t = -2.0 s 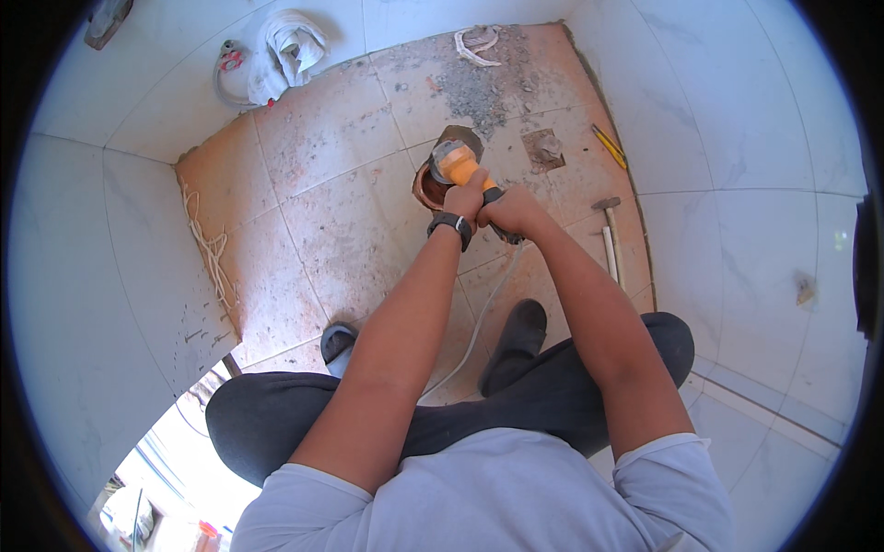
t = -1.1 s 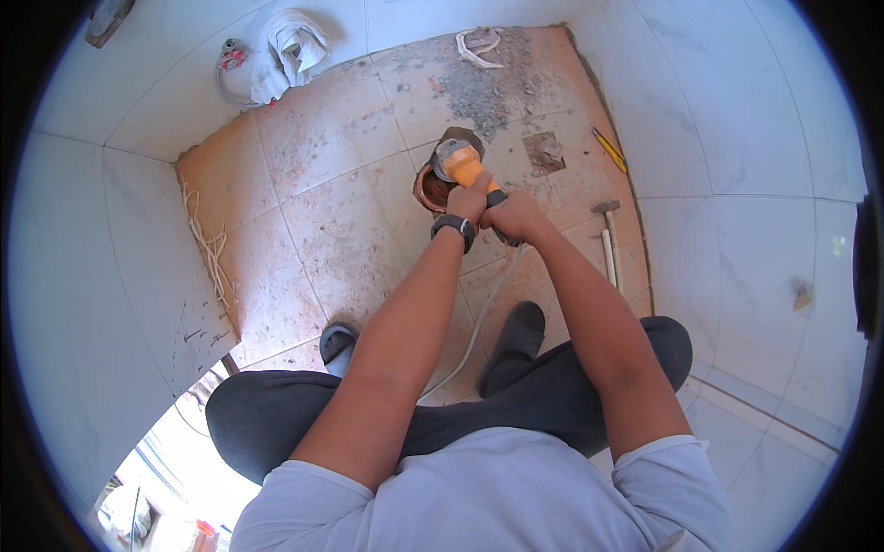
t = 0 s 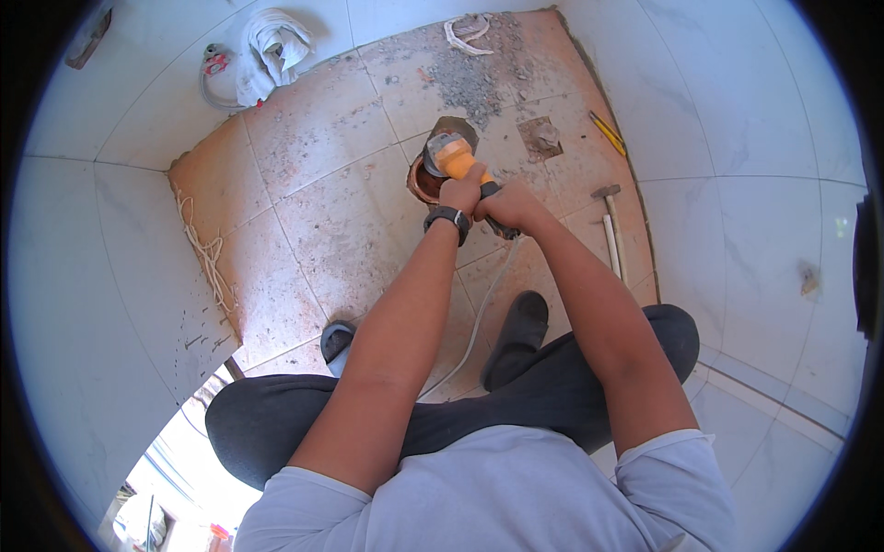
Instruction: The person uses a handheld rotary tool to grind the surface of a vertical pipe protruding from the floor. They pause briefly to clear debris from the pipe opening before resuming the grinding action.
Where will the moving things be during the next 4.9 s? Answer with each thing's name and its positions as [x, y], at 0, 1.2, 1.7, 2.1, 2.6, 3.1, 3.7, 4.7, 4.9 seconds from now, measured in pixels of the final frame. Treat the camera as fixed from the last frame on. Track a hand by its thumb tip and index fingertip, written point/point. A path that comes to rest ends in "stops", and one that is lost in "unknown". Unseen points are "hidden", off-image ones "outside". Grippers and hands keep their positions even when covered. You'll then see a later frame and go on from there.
orange corded angle grinder: [467, 171] [464, 172] [470, 175] [458, 186] stops
left hand: [480, 161]/[478, 178] [477, 160]/[478, 177] [486, 174]/[480, 182] [480, 192]/[465, 197] [473, 196]/[460, 199] stops
right hand: [478, 218]/[492, 215] [475, 219]/[490, 213] [462, 226]/[480, 226] [448, 232]/[467, 233] stops

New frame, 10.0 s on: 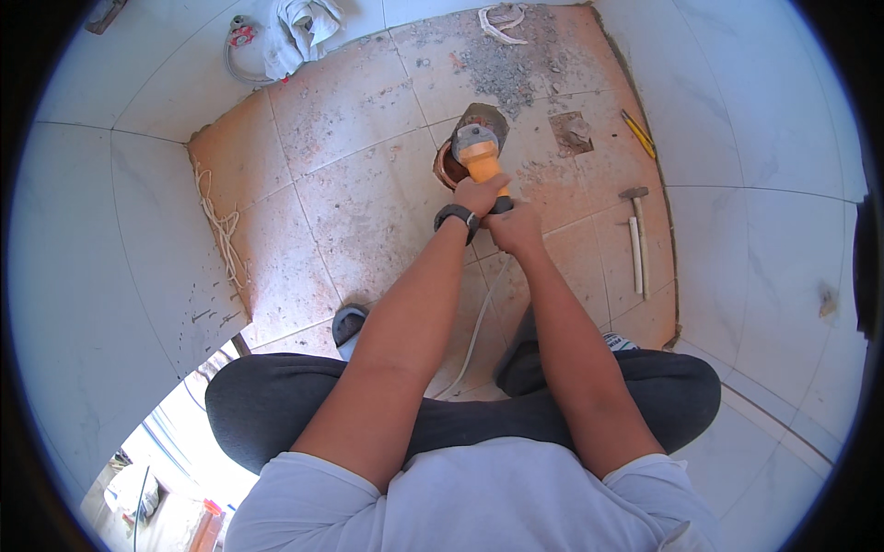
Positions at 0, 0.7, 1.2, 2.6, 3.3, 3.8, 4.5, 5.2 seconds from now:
orange corded angle grinder: [485, 171] [485, 169] [487, 165] [497, 162] [493, 162] [500, 152] [490, 160] [490, 161]
left hand: [505, 177]/[493, 185] [504, 173]/[493, 183] [506, 168]/[497, 182] [520, 162]/[509, 183] [516, 163]/[507, 178] [521, 156]/[514, 168] [511, 162]/[505, 173] [512, 162]/[504, 174]
right hand: [482, 220]/[497, 221] [484, 217]/[501, 219] [486, 216]/[504, 219] [499, 212]/[517, 214] [498, 209]/[514, 211] [504, 205]/[521, 205] [497, 210]/[515, 210] [497, 211]/[513, 211]

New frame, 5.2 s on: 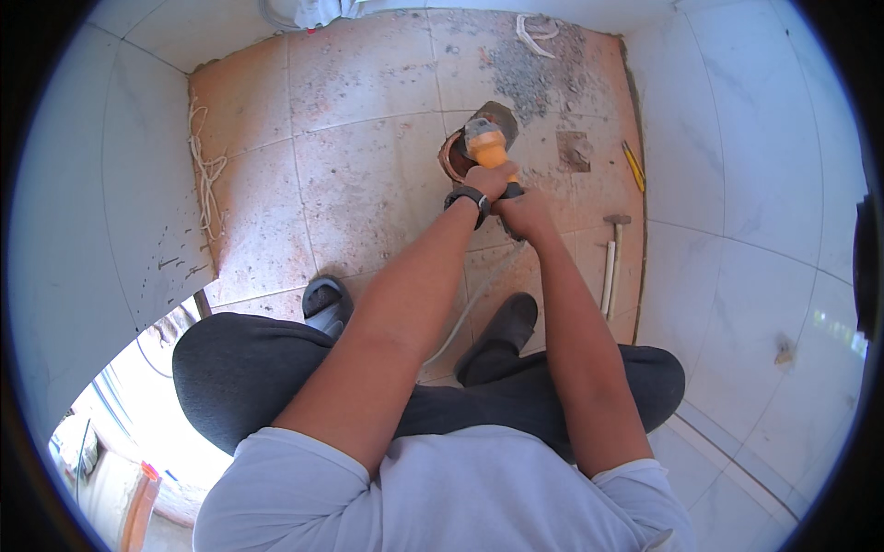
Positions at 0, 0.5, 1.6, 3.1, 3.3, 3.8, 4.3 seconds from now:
orange corded angle grinder: [493, 160] [504, 157] [497, 157] [503, 156] [500, 156] [516, 151] [515, 155]
left hand: [513, 165]/[500, 175] [522, 161]/[515, 170] [516, 160]/[508, 171] [522, 154]/[518, 166] [520, 156]/[515, 168] [536, 150]/[531, 164] [533, 156]/[529, 167]
right hand: [492, 209]/[505, 212] [506, 206]/[521, 210] [499, 205]/[515, 208] [507, 204]/[527, 203] [505, 205]/[524, 202] [518, 200]/[538, 202] [519, 205]/[538, 204]

